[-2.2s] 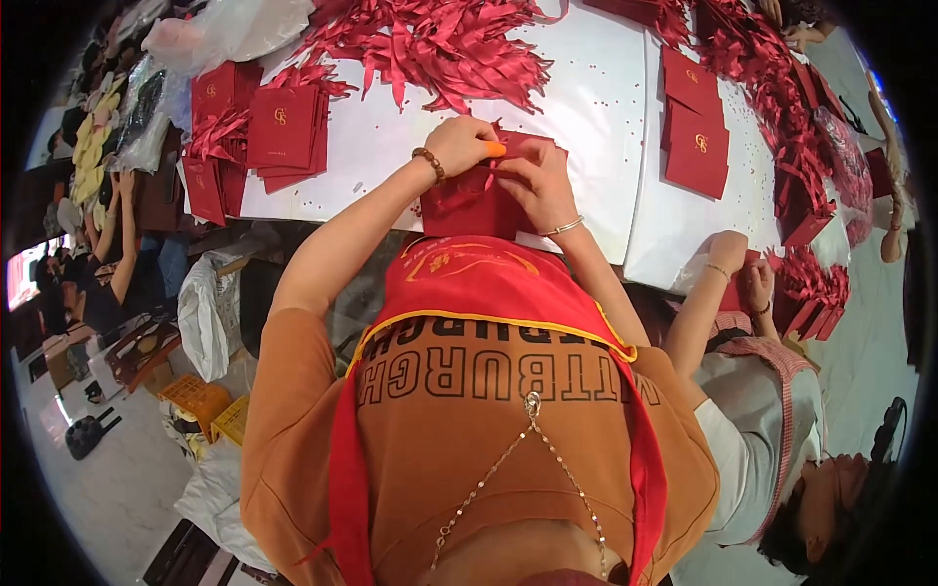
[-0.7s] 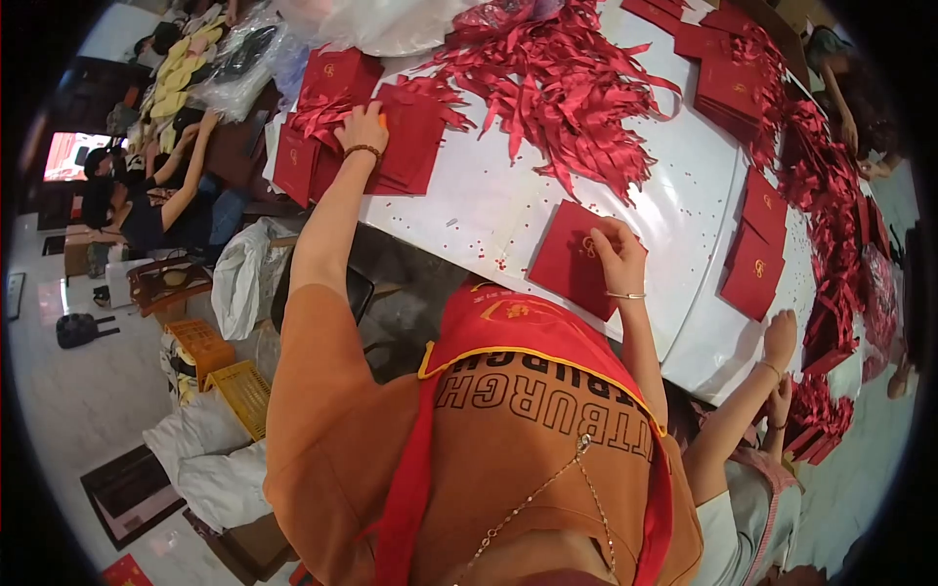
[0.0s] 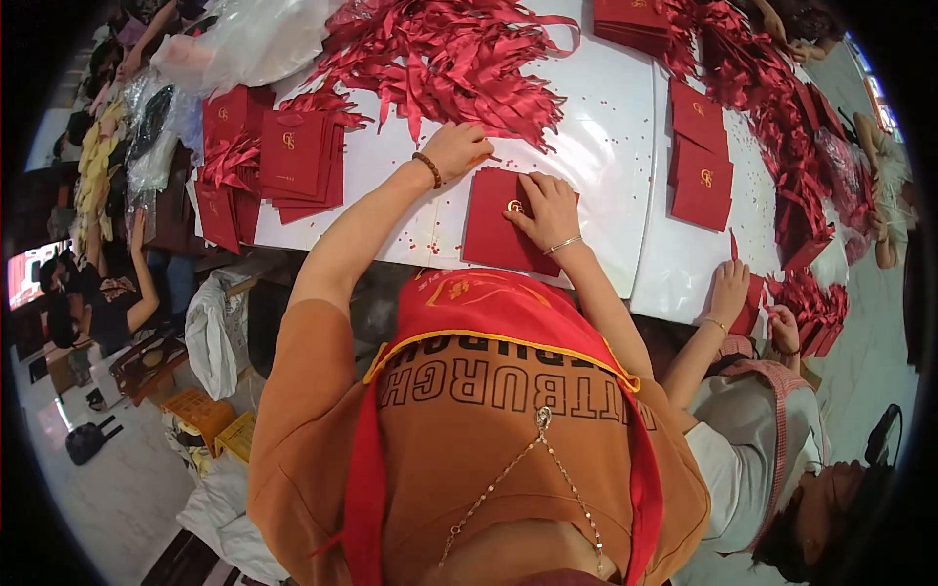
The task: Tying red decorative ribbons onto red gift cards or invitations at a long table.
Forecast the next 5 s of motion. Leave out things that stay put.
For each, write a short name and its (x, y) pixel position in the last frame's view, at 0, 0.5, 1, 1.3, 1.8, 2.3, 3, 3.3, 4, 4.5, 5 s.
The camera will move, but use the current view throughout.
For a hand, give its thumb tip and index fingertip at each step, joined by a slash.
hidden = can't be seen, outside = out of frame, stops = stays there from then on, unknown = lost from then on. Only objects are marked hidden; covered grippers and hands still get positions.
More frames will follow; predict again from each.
red satin ribbon: hidden (416, 135) (433, 167) (430, 173) (429, 178) stops
left hand: (481, 159)/(487, 150) (408, 172)/(407, 163) (482, 211)/(487, 209) (474, 212)/(471, 207) (488, 204)/(488, 197) (490, 206)/(493, 200) (496, 202)/(499, 196) (498, 204)/(501, 198) (496, 200)/(495, 196) (495, 202)/(496, 197) (500, 202)/(497, 185)
right hand: (512, 211)/(525, 177) (512, 215)/(523, 183) (507, 210)/(514, 184) (510, 214)/(512, 188) (502, 202)/(502, 191) (503, 206)/(506, 190) (508, 208)/(507, 191) (510, 210)/(511, 193) (511, 207)/(510, 189) (510, 210)/(508, 194) (507, 215)/(501, 197)

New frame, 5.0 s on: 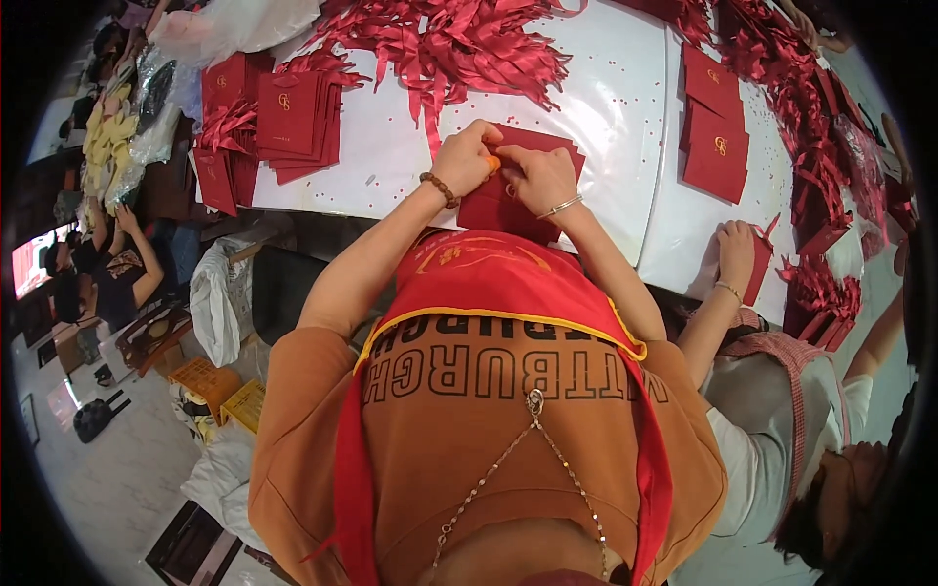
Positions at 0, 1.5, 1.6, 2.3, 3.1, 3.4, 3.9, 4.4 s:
red satin ribbon: (432, 135) (437, 155) (439, 153) (494, 120) (445, 176) stops
left hand: (499, 159)/(496, 142) (411, 103)/(400, 103) (406, 99)/(396, 98) (502, 141)/(496, 136) (512, 164)/(512, 158) (516, 162)/(514, 159) (515, 168)/(514, 151) (522, 172)/(521, 159)
right hand: (506, 172)/(500, 154) (509, 168)/(519, 150) (510, 167)/(521, 150) (546, 176)/(553, 166) (530, 170)/(533, 153) (530, 169)/(534, 152) (532, 172)/(536, 157) (540, 172)/(541, 164)

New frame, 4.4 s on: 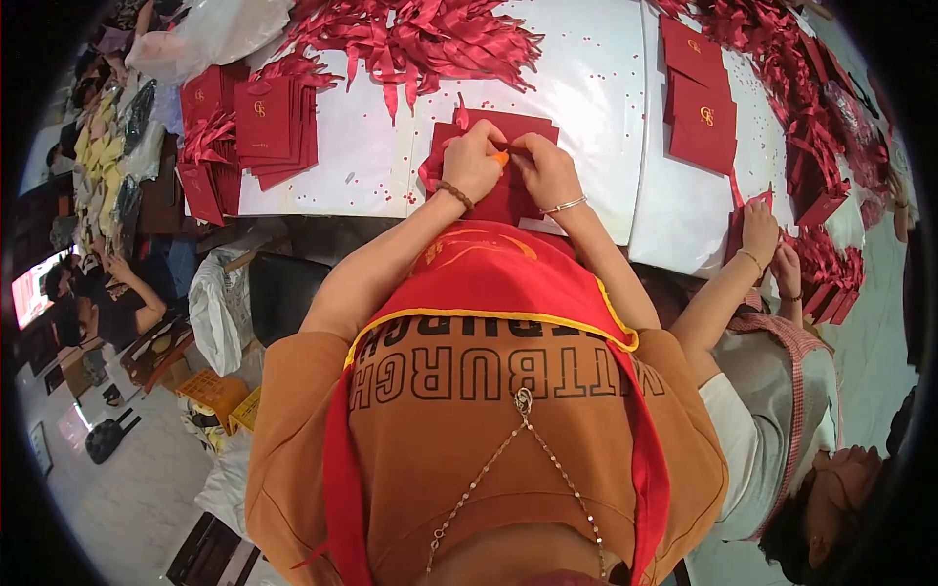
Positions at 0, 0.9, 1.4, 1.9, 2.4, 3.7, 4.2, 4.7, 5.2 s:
red paper gift bag with gold logo: (478, 177) (468, 182) (467, 180) (467, 183) (467, 184) (508, 178) stops
red satin ribbon: (427, 173) (436, 196) (441, 194) (456, 190) (467, 177) (492, 107) (488, 107) stops
red satin ribbon: hidden hidden hidden hidden hidden (407, 78) (419, 116) (430, 113) (416, 108)
left hand: (501, 157)/(499, 144) (493, 145)/(484, 148) (497, 146)/(489, 150) (460, 99)/(452, 104) (492, 99)/(487, 109) (407, 112)/(410, 107) (444, 183)/(447, 174) (487, 163)/(487, 156) (478, 137)/(478, 133)
right hand: (518, 156)/(519, 147) (511, 167)/(507, 146) (504, 165)/(507, 149) (505, 169)/(509, 159) (506, 170)/(508, 158) (521, 142)/(528, 125) (496, 135)/(511, 129) (498, 143)/(498, 129) (495, 143)/(493, 126)

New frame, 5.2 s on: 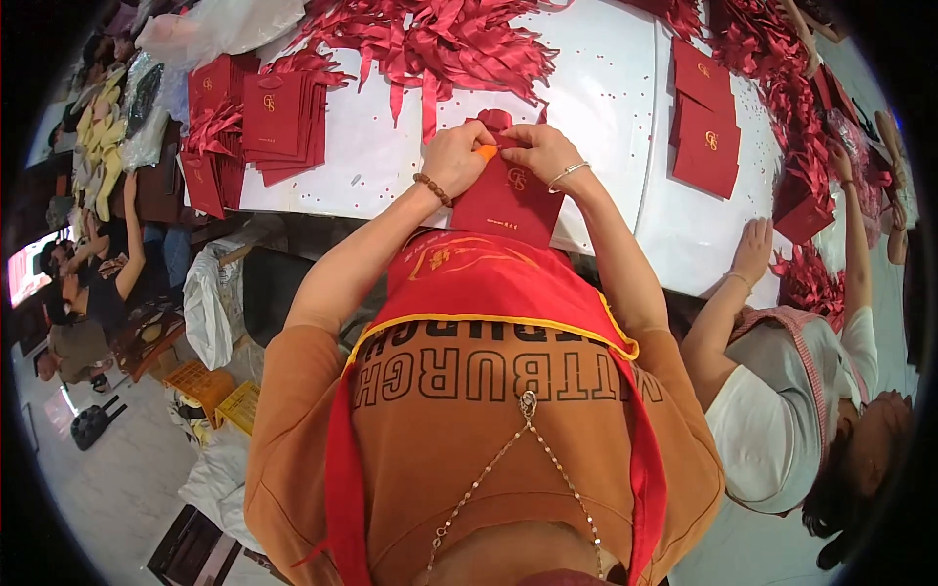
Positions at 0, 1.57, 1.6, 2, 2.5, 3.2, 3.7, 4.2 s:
red paper gift bag with gold logo: (509, 192) (498, 193) (498, 193) (499, 192) (499, 191) (485, 183) (485, 187) (492, 185)
red satin ribbon: (429, 114) (446, 164) (447, 164) (479, 149) (436, 144) (416, 171) (431, 172) (503, 111)
left hand: (489, 148)/(489, 144) (477, 151)/(472, 154) (477, 152)/(473, 155) (494, 104)/(490, 109) (420, 81)/(416, 83) (395, 131)/(405, 110) (461, 132)/(469, 127) (480, 138)/(487, 134)
right hand: (504, 154)/(503, 137) (490, 167)/(493, 157) (490, 167)/(492, 156) (493, 163)/(498, 154) (496, 158)/(500, 145) (468, 155)/(470, 137) (482, 162)/(488, 135) (526, 164)/(535, 146)

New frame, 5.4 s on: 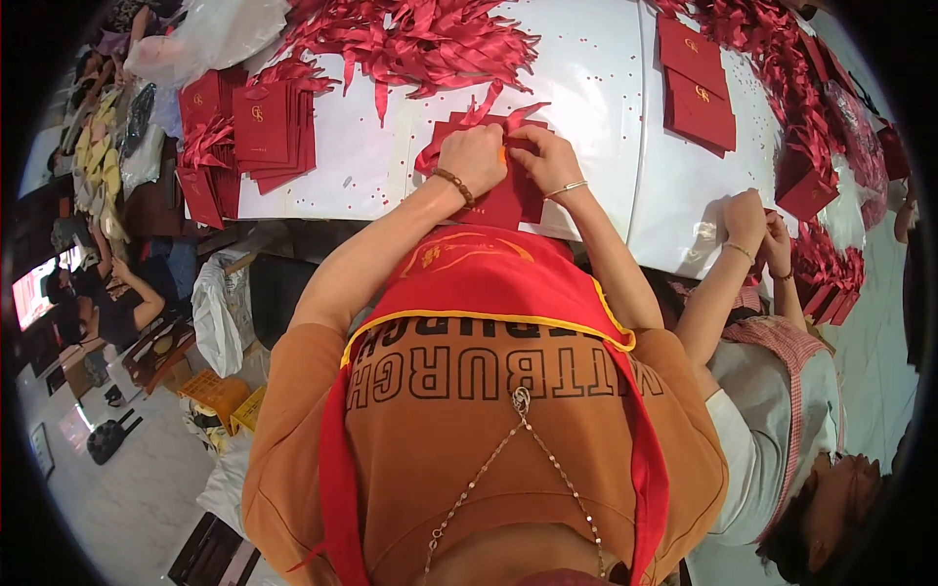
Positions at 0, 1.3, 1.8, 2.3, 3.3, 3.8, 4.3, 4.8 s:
red paper gift bag with gold logo: (475, 176) (464, 180) (465, 182) (460, 185) (459, 183) (461, 185) (449, 182) (473, 182)
red satin ribbon: (427, 158) (437, 189) (447, 183) (440, 194) (449, 178) (448, 180) (455, 135) (479, 137)
left hand: (498, 146)/(488, 146) (485, 137)/(483, 140) (492, 165)/(488, 145) (480, 144)/(479, 152) (454, 113)/(448, 115) (484, 125)/(479, 126) (430, 49)/(435, 59) (460, 134)/(456, 127)
right hand: (513, 154)/(512, 136) (496, 159)/(499, 144) (501, 154)/(501, 140) (495, 160)/(491, 148) (498, 158)/(500, 146) (497, 156)/(497, 143) (487, 170)/(485, 140) (500, 140)/(513, 128)

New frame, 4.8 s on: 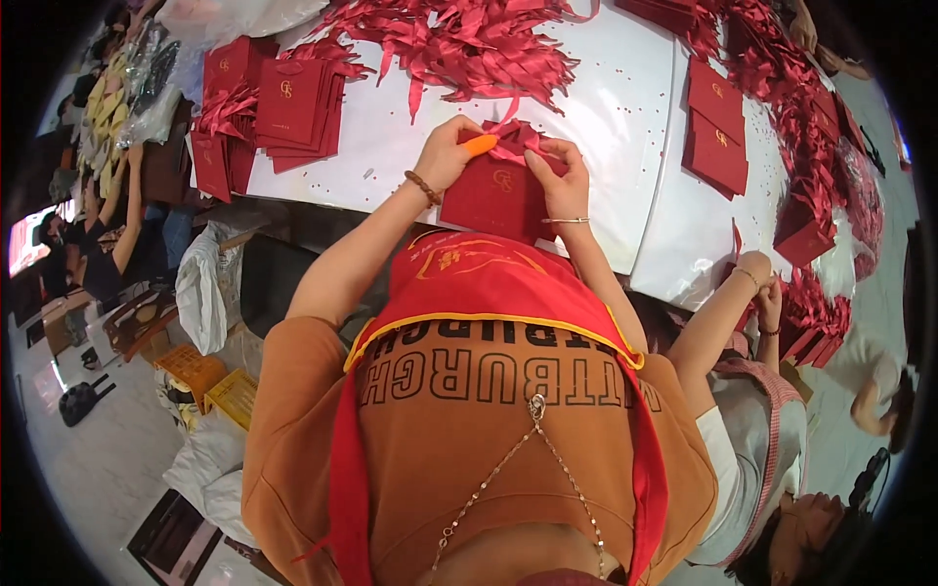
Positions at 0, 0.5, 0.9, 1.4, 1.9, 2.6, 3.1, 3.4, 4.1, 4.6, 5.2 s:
red paper gift bag with gold logo: (497, 192) (469, 170) (294, 100) stops
red satin ribbon: (509, 149) (490, 130) (301, 53) hidden hidden hidden hidden hidden hidden hidden hidden
red satin ribbon: hidden hidden hidden (414, 91) (425, 105) (375, 116) (398, 166) stops
left hand: (491, 144)/(487, 135) (454, 151)/(451, 128) (272, 83)/(245, 59) (294, 65)/(286, 50) (430, 154)/(438, 153) (432, 130)/(434, 118) (484, 163)/(493, 164) (490, 157)/(494, 148) stops
right hand: (529, 156)/(542, 145) (527, 143)/(538, 126) (530, 157)/(528, 149) (526, 159)/(525, 151) (529, 154)/(530, 146) (513, 164)/(518, 145) (514, 159)/(518, 148) (508, 159)/(508, 142) stops

